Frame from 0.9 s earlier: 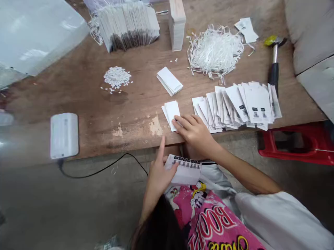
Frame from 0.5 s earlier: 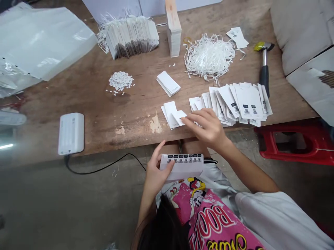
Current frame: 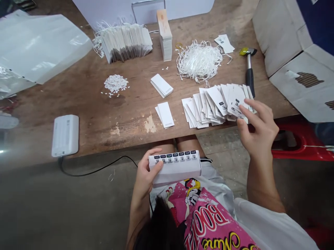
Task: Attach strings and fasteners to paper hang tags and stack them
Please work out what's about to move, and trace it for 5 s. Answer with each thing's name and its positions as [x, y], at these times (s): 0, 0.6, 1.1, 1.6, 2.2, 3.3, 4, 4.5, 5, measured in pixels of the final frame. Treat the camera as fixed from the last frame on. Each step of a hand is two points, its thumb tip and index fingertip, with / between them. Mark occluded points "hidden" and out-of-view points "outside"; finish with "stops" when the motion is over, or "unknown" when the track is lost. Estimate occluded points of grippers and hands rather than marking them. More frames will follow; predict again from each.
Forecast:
white sticker sheet with black labels: [175, 167] [177, 163] [170, 165] [168, 163] [171, 167] [176, 165] [181, 168] [180, 178] [171, 179]
white paper hang tag: [165, 115] [165, 115] [165, 115] [164, 113] [165, 113] [242, 100] [238, 100] stops
left hand: [163, 161]/[160, 151] [174, 161]/[176, 149] [165, 148]/[167, 137] [165, 145]/[166, 126] [167, 145]/[166, 124] [167, 150]/[165, 138] [181, 156]/[180, 153] [177, 159]/[179, 161] [170, 150]/[167, 143]
right hand: [237, 120]/[238, 108] [187, 156]/[181, 153] [178, 132]/[176, 135] [169, 118]/[167, 121] [169, 117]/[167, 121] [241, 105]/[242, 97] [183, 151]/[180, 149] [182, 157]/[176, 158] [179, 153]/[177, 156]

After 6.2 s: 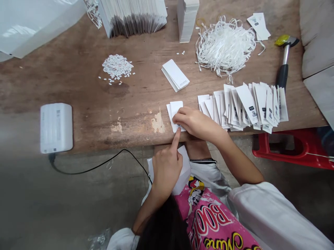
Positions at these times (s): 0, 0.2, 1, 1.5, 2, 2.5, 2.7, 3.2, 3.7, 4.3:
white sticker sheet with black labels: [180, 172] [180, 172] [180, 180] [182, 177] [190, 172] [198, 182] [193, 192] [191, 195] [178, 153] [177, 154]
white paper hang tag: [177, 114] [178, 115] [179, 114] [263, 99] [266, 102] stops
left hand: [173, 152]/[178, 129] [173, 153]/[177, 129] [173, 162]/[165, 137] [173, 162]/[174, 147] [188, 162]/[190, 159] [188, 167]/[178, 161] [191, 169]/[177, 155] [191, 169]/[180, 151] [171, 154]/[176, 135] [171, 154]/[179, 132]
right hand: [177, 121]/[175, 124] [180, 119]/[173, 116] [186, 128]/[180, 121] [272, 121]/[278, 105] [194, 160]/[190, 161] [189, 163]/[187, 162] [190, 171]/[185, 167] [197, 174]/[193, 174] [178, 126]/[175, 129] [176, 127]/[174, 131]

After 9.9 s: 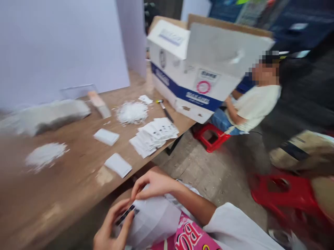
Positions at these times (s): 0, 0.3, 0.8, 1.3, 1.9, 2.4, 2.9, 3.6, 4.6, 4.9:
white sticker sheet with black labels: [149, 221] [139, 227] [139, 203] [140, 198] [138, 186] [137, 183] [139, 187] [140, 194] [147, 200] [141, 205]
white paper hang tag: [119, 165] [119, 165] [119, 165] [119, 165] [118, 165] [118, 165] [118, 165] [160, 124] [154, 129] [154, 129]
left hand: [133, 212]/[129, 203] [126, 210]/[128, 206] [135, 196]/[135, 192] [136, 194]/[132, 184] [129, 195]/[125, 174] [128, 195]/[124, 174] [129, 195]/[124, 177] [131, 198]/[130, 191] [144, 190]/[140, 187] [139, 188]/[134, 185]
right hand: [136, 200]/[133, 200] [126, 200]/[124, 201] [138, 184]/[131, 190] [142, 186]/[132, 187] [121, 165]/[121, 167] [120, 165]/[121, 169] [126, 173]/[119, 171] [161, 137]/[156, 133] [145, 184]/[139, 185] [143, 186]/[135, 185]

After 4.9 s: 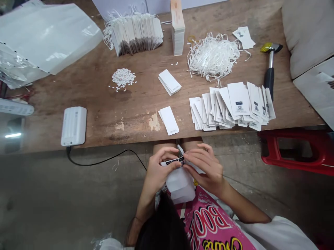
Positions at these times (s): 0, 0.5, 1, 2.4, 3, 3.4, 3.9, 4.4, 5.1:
white sticker sheet with black labels: [180, 181] [172, 171] [178, 165] [178, 164] [186, 167] [181, 179] [188, 185] [179, 164] [180, 151]
white paper hang tag: [169, 120] [169, 120] [169, 119] [174, 121] [247, 100] stops
left hand: [183, 161]/[178, 151] [172, 149]/[171, 147] [170, 144]/[171, 133] [165, 148]/[154, 134] [174, 152]/[168, 139] [181, 160]/[178, 155] [180, 162]/[178, 165] [175, 151]/[174, 151] [172, 142]/[171, 133]
right hand: [187, 163]/[182, 158] [183, 158]/[180, 159] [171, 125]/[171, 127] [182, 130]/[176, 126] [222, 150]/[222, 136] [185, 160]/[181, 159] [184, 159]/[182, 160] [183, 160]/[180, 162] [175, 127]/[173, 129]

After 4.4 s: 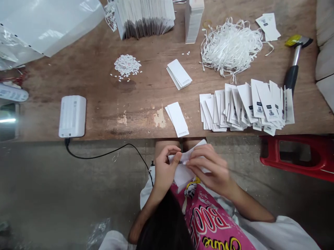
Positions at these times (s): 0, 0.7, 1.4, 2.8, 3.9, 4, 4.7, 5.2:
white sticker sheet with black labels: [186, 165] [186, 151] [186, 150] [190, 163] [183, 180] [184, 179] [185, 154] [188, 149]
white paper hang tag: [178, 119] [177, 117] [178, 119] [271, 99] stops
left hand: [181, 150]/[180, 150] [177, 141]/[177, 131] [178, 140]/[181, 131] [187, 147]/[187, 138] [184, 153]/[182, 158] stops
right hand: [192, 163]/[188, 164] [182, 125]/[180, 127] [188, 124]/[183, 112] [201, 154]/[194, 142] [186, 156]/[188, 155] [187, 156]/[188, 156] [191, 159]/[186, 155] [194, 160]/[186, 157]

